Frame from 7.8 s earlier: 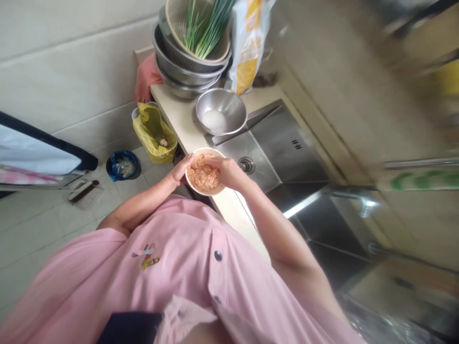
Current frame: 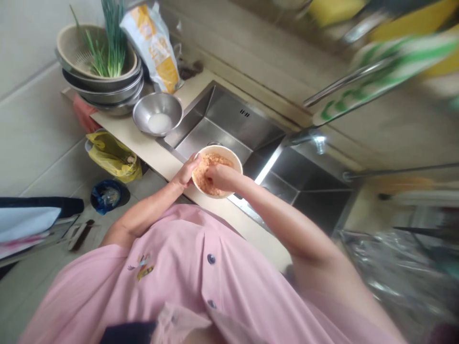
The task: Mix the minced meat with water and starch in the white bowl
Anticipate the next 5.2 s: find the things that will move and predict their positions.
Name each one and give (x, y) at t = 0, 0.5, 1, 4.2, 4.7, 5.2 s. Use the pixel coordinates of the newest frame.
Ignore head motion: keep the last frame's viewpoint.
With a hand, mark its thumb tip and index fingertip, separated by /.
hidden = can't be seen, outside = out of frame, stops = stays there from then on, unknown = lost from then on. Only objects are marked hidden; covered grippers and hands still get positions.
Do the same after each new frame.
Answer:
white bowl: (217, 171) (219, 172) (223, 164) (224, 160) (221, 159) (222, 154)
minced meat mixture: (208, 172) (212, 166) (216, 161) (220, 163) (217, 154) (219, 151)
left hand: (203, 152)/(207, 154) (205, 153)/(211, 153) (212, 142)/(217, 144) (218, 138)/(221, 142) (212, 139)/(213, 142) (213, 134)/(215, 139)

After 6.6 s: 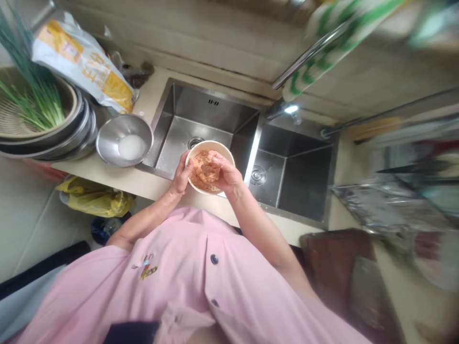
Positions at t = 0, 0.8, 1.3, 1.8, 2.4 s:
right hand: (205, 158)/(211, 161) (200, 161)/(221, 166) (202, 161)/(210, 168) (204, 176)/(195, 177) (207, 173)/(207, 175)

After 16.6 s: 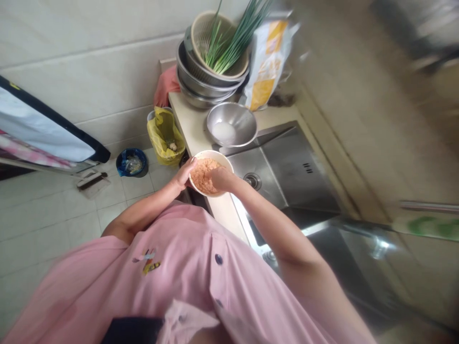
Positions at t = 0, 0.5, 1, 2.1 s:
minced meat mixture: hidden (211, 175) (214, 172) (221, 167)
small stainless steel bowl: (232, 126) (232, 126) (232, 126) (265, 112)
left hand: (199, 157)/(203, 160) (207, 156)/(207, 156) (196, 137)/(194, 141) (234, 133)/(239, 111)

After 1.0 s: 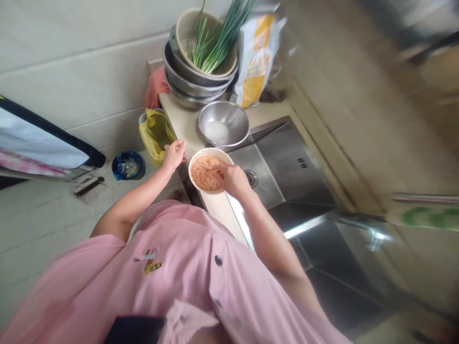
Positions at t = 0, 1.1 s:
small stainless steel bowl: (224, 125) (255, 112)
left hand: (188, 139)/(186, 143) (225, 135)/(229, 112)
right hand: (218, 174)/(211, 170) (261, 149)/(256, 143)

